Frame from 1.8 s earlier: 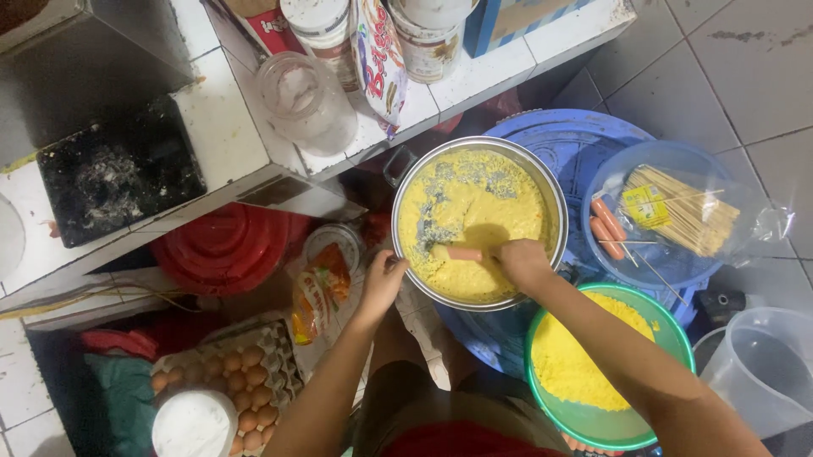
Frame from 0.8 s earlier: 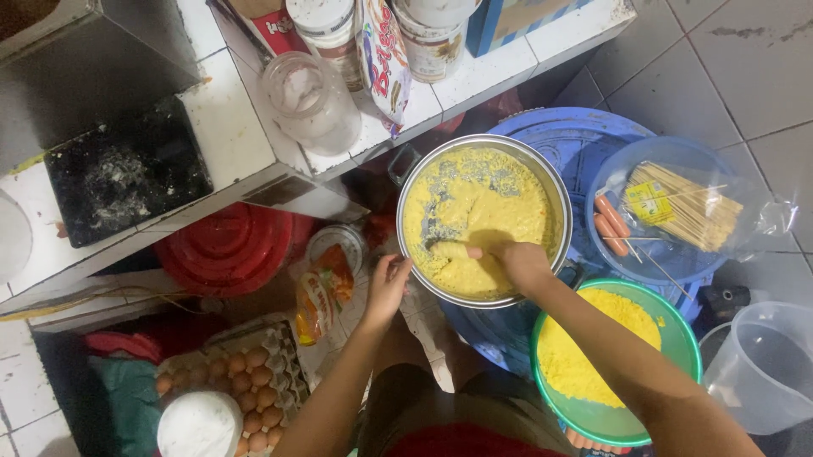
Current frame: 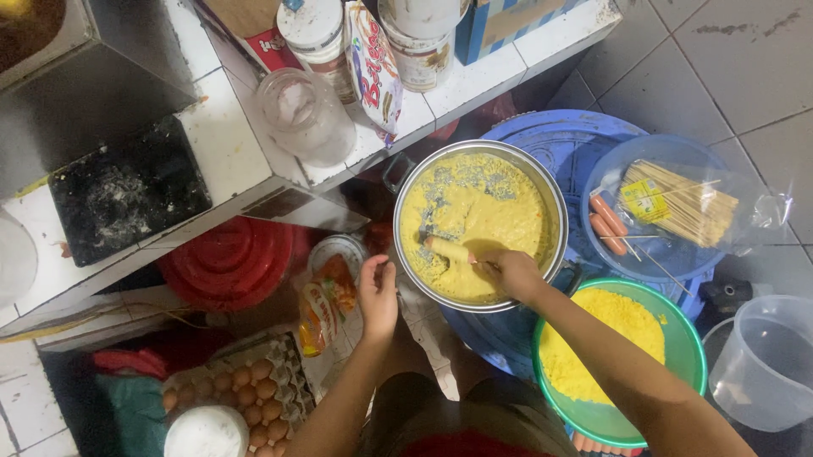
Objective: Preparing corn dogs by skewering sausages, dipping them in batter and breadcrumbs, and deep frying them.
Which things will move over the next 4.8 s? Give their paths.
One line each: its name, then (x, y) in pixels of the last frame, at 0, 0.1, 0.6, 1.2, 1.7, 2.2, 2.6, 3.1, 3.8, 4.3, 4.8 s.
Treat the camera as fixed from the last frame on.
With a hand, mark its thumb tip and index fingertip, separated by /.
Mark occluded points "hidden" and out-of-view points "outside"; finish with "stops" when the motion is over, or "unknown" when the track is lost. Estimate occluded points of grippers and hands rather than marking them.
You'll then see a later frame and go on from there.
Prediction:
skewered sausage (corn dog): (450, 250) (454, 246) (454, 254) (582, 289) (572, 340) (561, 334) (564, 331) (598, 330) (480, 133) outside hidden
left hand: (391, 265)/(388, 258) (390, 267)/(387, 260) (390, 268)/(388, 260) (468, 280)/(469, 270) (552, 353)/(552, 347) (551, 355)/(552, 350) (552, 355)/(554, 350) (564, 349)/(567, 342) (443, 205)/(450, 201) (187, 173)/(194, 165) (287, 208)/(288, 198)
right hand: (478, 267)/(478, 261) (477, 267)/(483, 259) (479, 271)/(484, 266) (607, 343)/(597, 346) (609, 386)/(603, 376) (586, 375)/(585, 367) (574, 376)/(570, 368) (599, 375)/(597, 369) (496, 202)/(505, 189) (69, 10)/(75, 11) (6, 57)/(49, 38)

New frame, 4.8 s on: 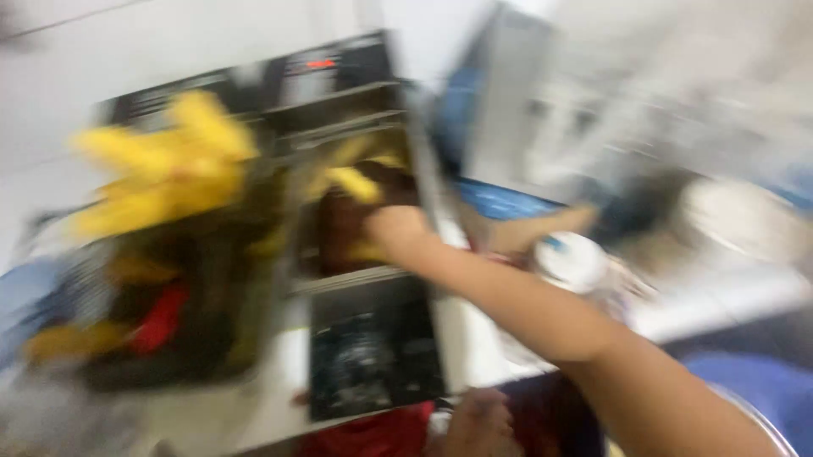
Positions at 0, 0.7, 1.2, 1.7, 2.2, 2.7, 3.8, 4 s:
left hand: (499, 411)/(500, 400) outside outside outside outside outside outside outside
right hand: (360, 255)/(386, 246) outside outside outside outside outside outside outside

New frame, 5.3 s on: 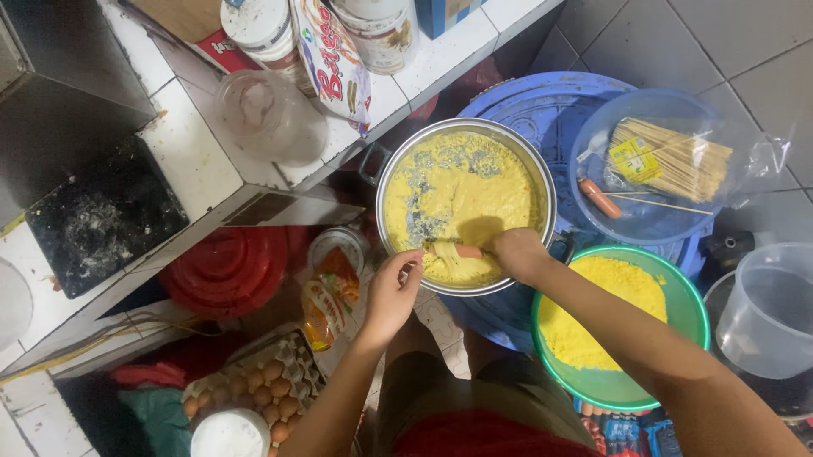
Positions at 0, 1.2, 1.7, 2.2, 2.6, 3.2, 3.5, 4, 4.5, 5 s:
skewered sausage (corn dog): (457, 250) (453, 251) (452, 251) (452, 249) (459, 250) (456, 241) (483, 233) (596, 303) (584, 299) (577, 307)
left hand: (421, 267)/(421, 253) (420, 263)/(422, 249) (421, 262)/(423, 248) (421, 263)/(422, 248) (419, 265)/(421, 250) (423, 265)/(425, 251) (436, 261)/(440, 248) (533, 293)/(540, 282) (551, 321)/(556, 314) (552, 323)/(558, 314)
right hand: (488, 257)/(485, 256) (486, 258)/(487, 256) (486, 260)/(487, 253) (485, 260)/(483, 255) (490, 251)/(502, 248) (491, 256)/(494, 256) (520, 263)/(510, 267) (609, 349)/(607, 335) (598, 344)/(595, 340) (586, 348)/(581, 338)

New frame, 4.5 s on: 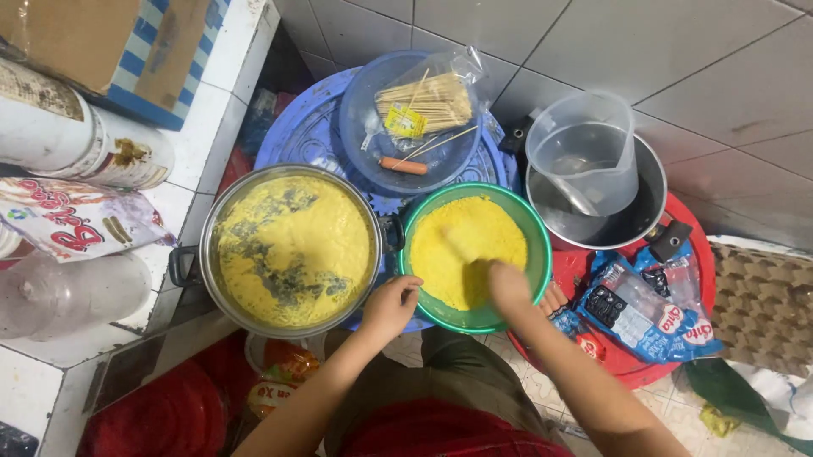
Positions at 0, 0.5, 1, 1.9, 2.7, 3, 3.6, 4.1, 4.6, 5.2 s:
skewered sausage (corn dog): (460, 245) (454, 257) (463, 260) (463, 248) outside outside hidden hidden hidden hidden
wooden skewer: (443, 142) (443, 142) (443, 142) (443, 142) (443, 142) (443, 142) (443, 142) (443, 142) (443, 142) (462, 139)
left hand: (416, 292)/(418, 282) (419, 291)/(421, 281) (417, 293)/(420, 282) (415, 294)/(417, 282) outside outside (49, 433)/(47, 418) (164, 369)/(161, 354) (362, 294)/(364, 276) (420, 179)/(415, 172)
right hand: (491, 273)/(490, 271) (480, 284)/(474, 279) (485, 281)/(477, 276) (497, 278)/(498, 273) outside outside outside (46, 396)/(46, 380) (422, 195)/(426, 193) (485, 164)/(486, 166)

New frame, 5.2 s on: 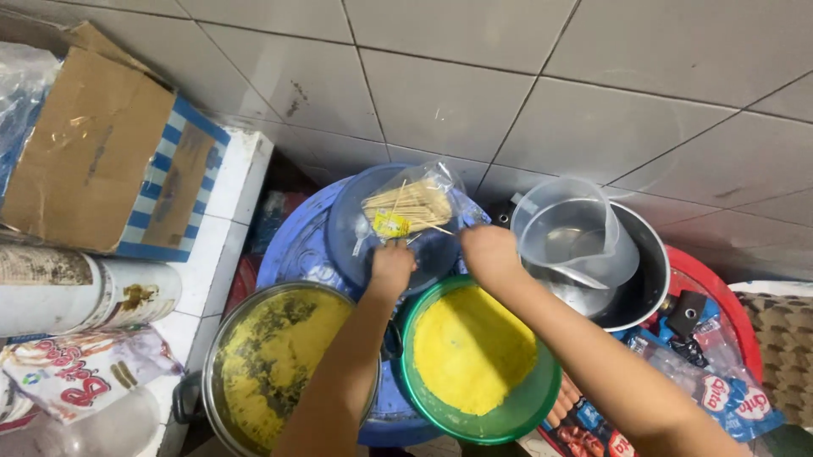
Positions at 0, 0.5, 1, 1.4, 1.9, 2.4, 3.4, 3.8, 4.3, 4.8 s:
sausage (corn dog): (382, 274) (374, 285) (294, 357) (265, 417) outside (309, 427) (333, 396) (319, 407) stops
wooden skewer: (441, 230) (425, 325) outside outside outside hidden hidden hidden hidden hidden
steel pot of batter: (290, 371) (290, 371) (290, 371) (290, 371) (290, 371) (290, 371) (316, 361) stops
left hand: (413, 264)/(407, 258) (356, 267)/(369, 263) (256, 333)/(285, 329) (212, 400)/(262, 394) (228, 451)/(282, 453) (323, 451)/(354, 455) (281, 452)/(285, 450) (293, 451)/(293, 448) (284, 455)/(289, 449) outside/(288, 452)
right hand: (469, 249)/(471, 249) (453, 352)/(446, 326) (382, 453)/(372, 418) outside/(358, 456) outside (352, 404)/(351, 400) (369, 371)/(359, 370) (353, 384)/(346, 381) (352, 387)/(355, 384) (354, 387)/(349, 378)

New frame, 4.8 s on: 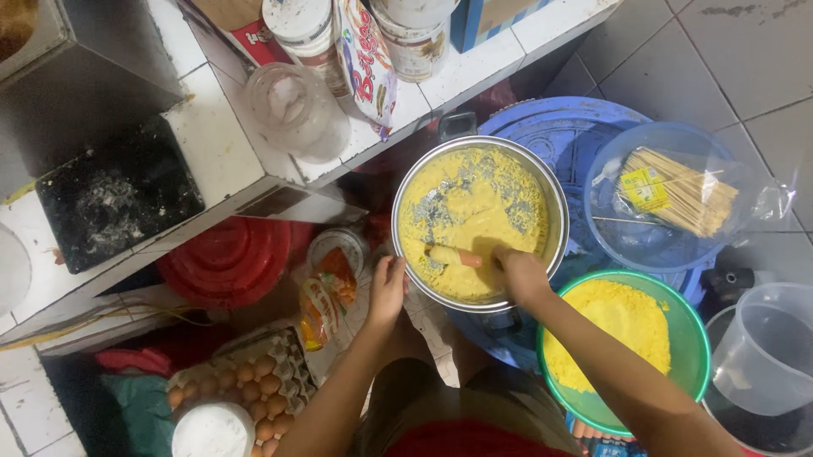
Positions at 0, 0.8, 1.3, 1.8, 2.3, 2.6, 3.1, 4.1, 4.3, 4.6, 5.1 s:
sausage (corn dog): (455, 256) (451, 257) (449, 248) (503, 264) (591, 331) (618, 322) (593, 327) (597, 325) (597, 320) (596, 329) (588, 257)
wooden skewer: hidden hidden hidden (542, 325) hidden hidden hidden hidden hidden hidden (582, 319)
left hand: (402, 260)/(405, 262) (401, 262)/(406, 263) (402, 263)/(406, 264) (402, 253)/(402, 248) (566, 337)/(566, 332) (581, 352)/(580, 346) (568, 340)/(566, 336) (553, 338)/(555, 330) (554, 338)/(555, 330) (553, 328)/(553, 320) (512, 234)/(536, 244)
right hand: (497, 270)/(495, 260) (491, 272)/(492, 266) (475, 271)/(471, 266) (535, 304)/(523, 314) (603, 375)/(599, 364) (628, 367)/(626, 367) (600, 365)/(598, 356) (607, 371)/(605, 364) (606, 366)/(606, 361) (608, 371)/(605, 368) (578, 329)/(571, 332)

